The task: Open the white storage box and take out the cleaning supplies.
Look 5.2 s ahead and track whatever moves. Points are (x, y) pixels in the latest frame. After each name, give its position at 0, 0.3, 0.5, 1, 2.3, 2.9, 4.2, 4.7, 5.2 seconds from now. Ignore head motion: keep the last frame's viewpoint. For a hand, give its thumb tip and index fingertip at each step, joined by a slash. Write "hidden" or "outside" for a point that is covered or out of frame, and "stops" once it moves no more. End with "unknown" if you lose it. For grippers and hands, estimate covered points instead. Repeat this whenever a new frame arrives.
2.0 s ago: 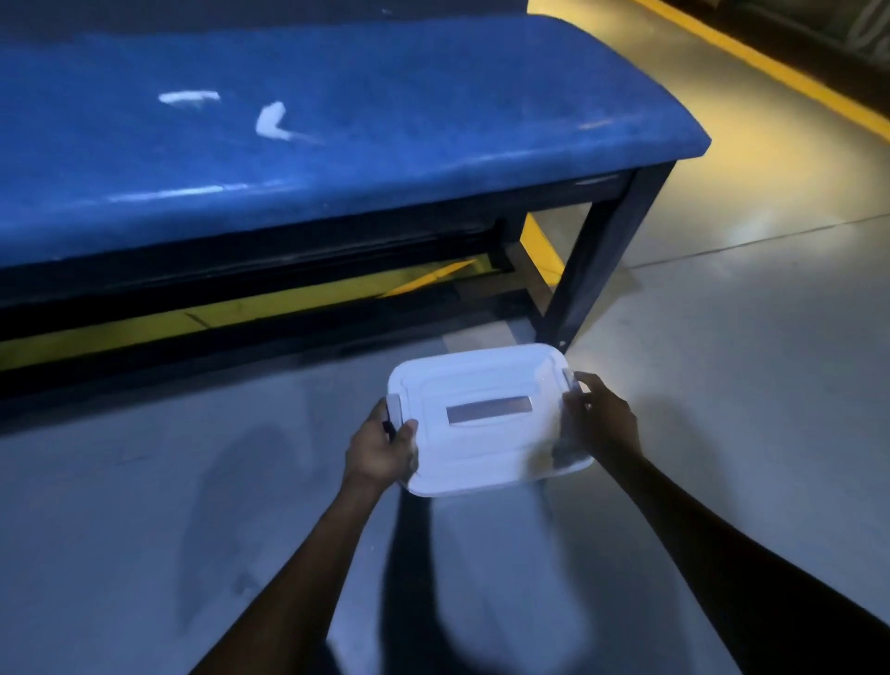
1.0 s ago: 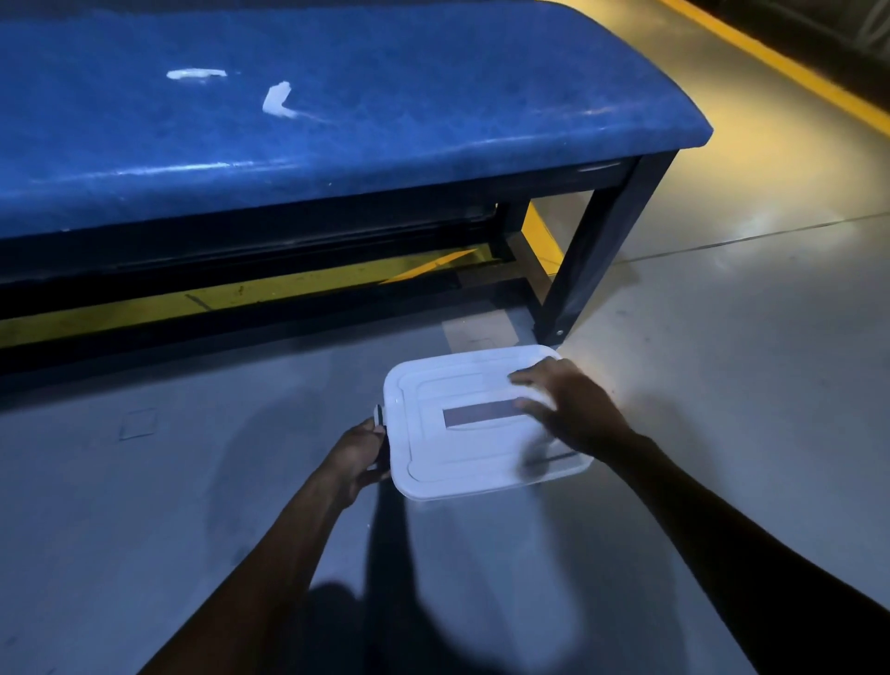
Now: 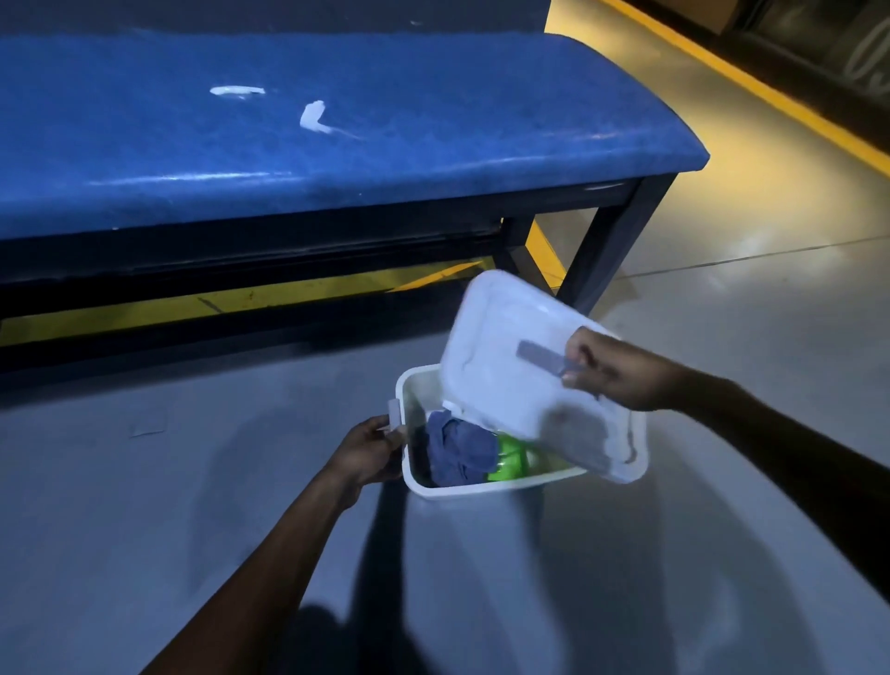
white plastic lid with grey handle: (542, 373) (743, 447) (776, 560) (716, 577) (487, 609) stops
blue cleaning cloth: (459, 451) (459, 451) (459, 451) (459, 451) (351, 401) (184, 462) (44, 552) stops
green spray bottle: (508, 458) (508, 458) (508, 458) (508, 458) (508, 458) (508, 458) (355, 375) (249, 446) (268, 466)
left hand: (407, 428)/(415, 430) (400, 426)/(418, 437) (403, 418)/(416, 433) (401, 420)/(407, 429) (325, 457)/(323, 346) (211, 452)/(204, 427) (285, 447)/(280, 343) (259, 486)/(243, 442) (282, 500)/(259, 451)
right hand: (576, 378)/(591, 368) (739, 443)/(773, 482) (753, 551)/(787, 584) (706, 539)/(737, 559) (377, 355)/(397, 351) (428, 408)/(430, 388) (296, 397)/(306, 355) (450, 399)/(452, 392) (496, 433)/(499, 422)

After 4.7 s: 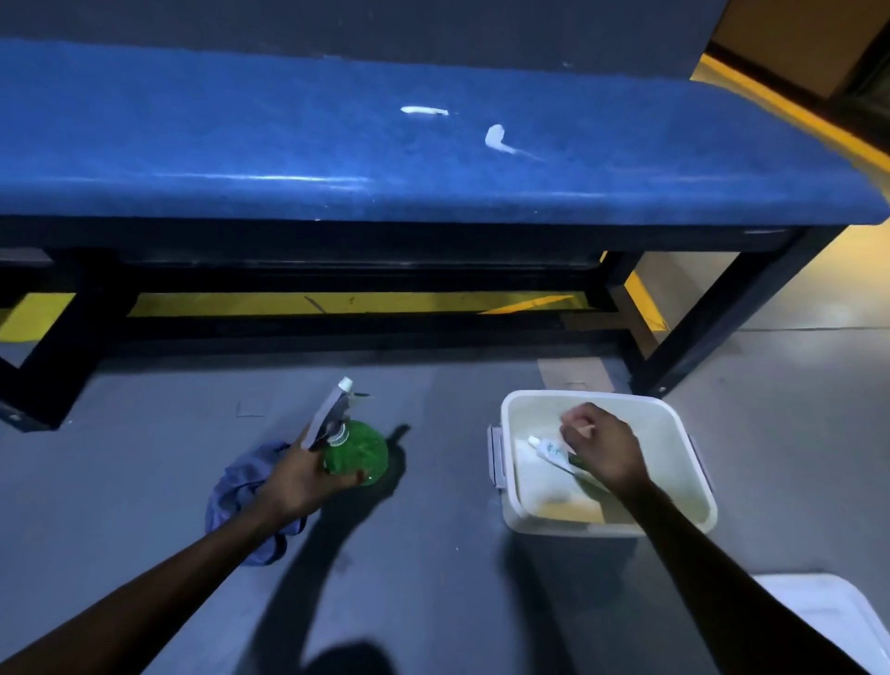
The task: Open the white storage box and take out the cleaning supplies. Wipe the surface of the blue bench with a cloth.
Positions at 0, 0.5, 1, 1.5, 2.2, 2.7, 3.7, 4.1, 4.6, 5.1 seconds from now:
blue cleaning cloth: (248, 498) (248, 498) (257, 496) (235, 503) (214, 447) hidden outside outside outside (463, 17)
green spray bottle: (350, 443) (362, 466) (370, 467) stops
white and green tube: (563, 458) (565, 463) (524, 400) (435, 495) (427, 466) stops
left hand: (367, 484)/(353, 437) (381, 502)/(358, 449) (301, 493)/(282, 442) (289, 510)/(245, 459) (229, 421)/(231, 438) (324, 175)/(376, 140) (258, 127)/(260, 106) (247, 129)/(243, 108) (246, 131)/(241, 106) (243, 138)/(238, 114)
right hand: (559, 428)/(562, 421) (591, 472)/(594, 461) (528, 414)/(521, 410) (432, 498)/(443, 487) (334, 542)/(328, 536) unknown

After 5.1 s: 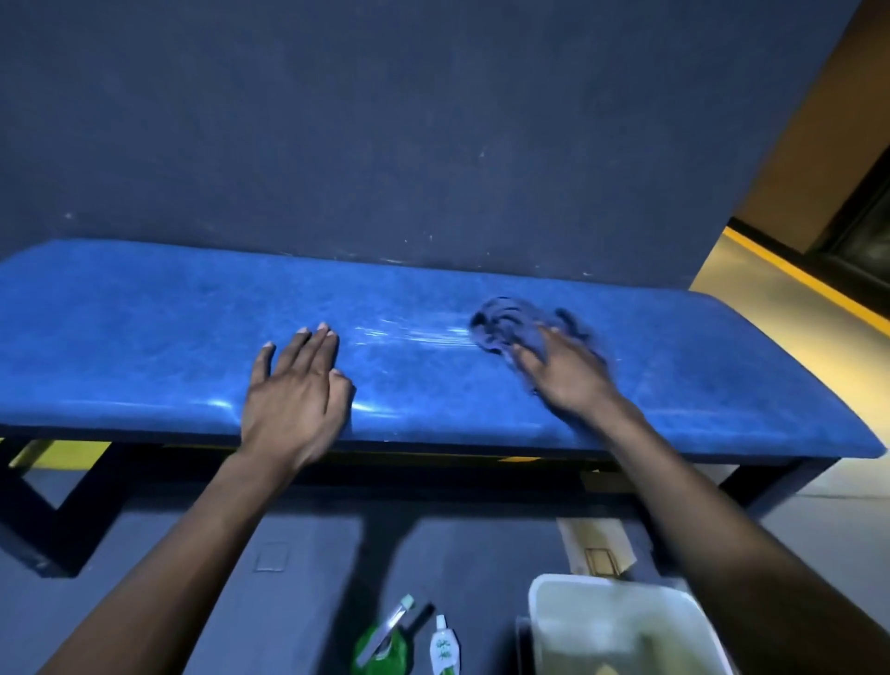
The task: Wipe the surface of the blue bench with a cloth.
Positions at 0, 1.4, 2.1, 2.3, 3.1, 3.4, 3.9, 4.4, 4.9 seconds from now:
blue cleaning cloth: (531, 338) (533, 324) (617, 342) (611, 335) (605, 359) (547, 322) (538, 333) (515, 354) (402, 301)
right hand: (526, 346)/(542, 338) (453, 308)/(462, 319) (583, 342)/(582, 356) (561, 320)/(561, 337) (589, 362)/(590, 357) (476, 307)/(483, 319) (529, 335)/(518, 356) (494, 370)/(483, 351) (365, 295)/(364, 292)

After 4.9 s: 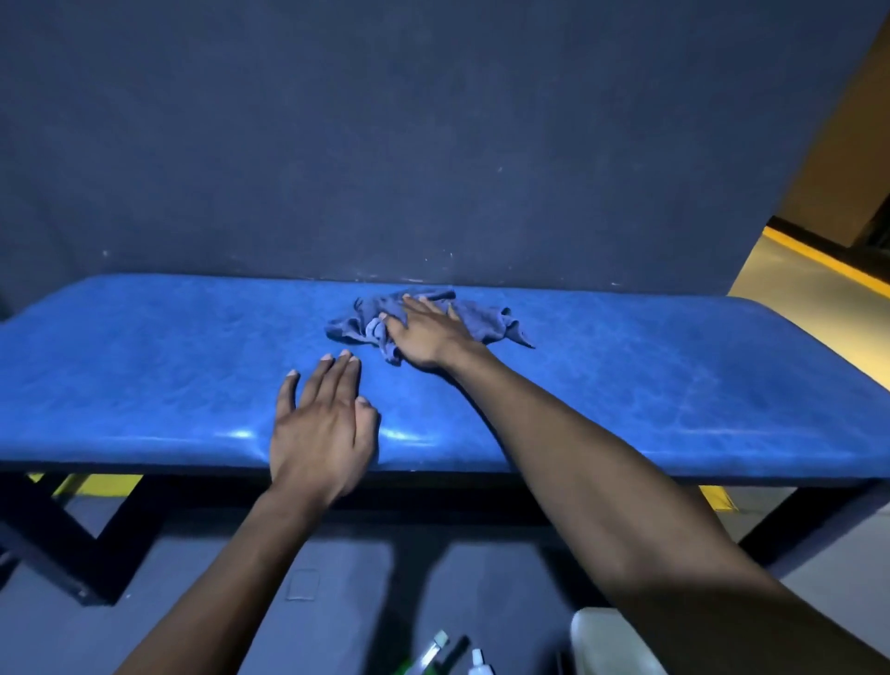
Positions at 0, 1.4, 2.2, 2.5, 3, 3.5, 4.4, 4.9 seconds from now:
blue cleaning cloth: (424, 322) (449, 373) (582, 331) (461, 343) (601, 397) (474, 335) (434, 459) (635, 412)
right hand: (387, 318)/(386, 314) (420, 384)/(421, 351) (540, 319)/(558, 313) (414, 353)/(421, 331) (595, 402)/(590, 378) (425, 346)/(429, 327) (409, 503)/(403, 425) (620, 383)/(632, 362)

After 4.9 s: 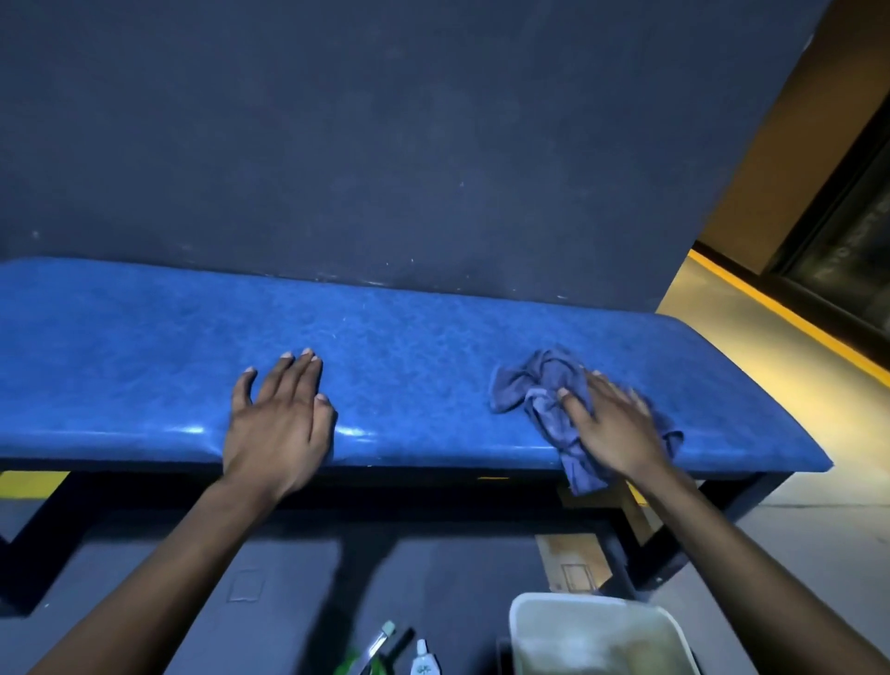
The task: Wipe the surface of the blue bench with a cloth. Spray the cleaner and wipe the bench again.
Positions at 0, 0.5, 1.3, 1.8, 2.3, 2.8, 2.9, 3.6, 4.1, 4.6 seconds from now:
blue cleaning cloth: (573, 413) (470, 350) (551, 358) (427, 356) (516, 365) (423, 357) (415, 370) outside outside outside
right hand: (561, 387)/(572, 369) (409, 350)/(434, 320) (507, 333)/(526, 332) (377, 373)/(384, 347) (477, 345)/(478, 335) (381, 356)/(390, 356) (380, 361)/(395, 363) outside/(229, 669) outside outside/(414, 625)

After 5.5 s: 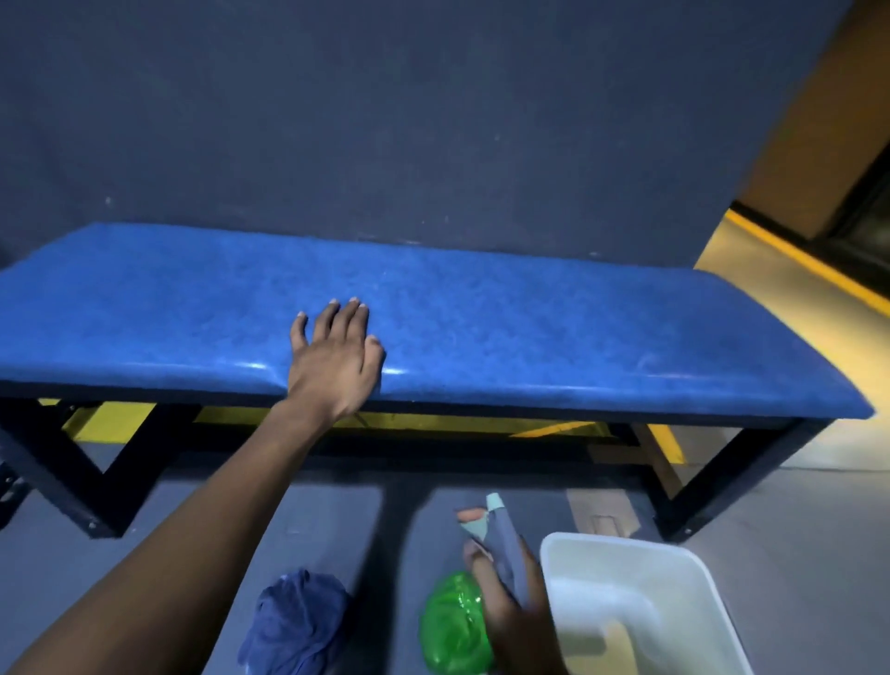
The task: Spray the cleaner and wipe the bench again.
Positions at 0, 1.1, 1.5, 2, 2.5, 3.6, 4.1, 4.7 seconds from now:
green spray bottle: (463, 605) (633, 418) (661, 411) (641, 420) (518, 395) (624, 408) (638, 421) (538, 422)
right hand: (468, 543)/(463, 514) (580, 345)/(573, 349) (617, 338)/(609, 337) (583, 339)/(571, 341) (463, 318)/(457, 322) (575, 334)/(568, 339) (582, 336)/(571, 336) (479, 338)/(476, 356)

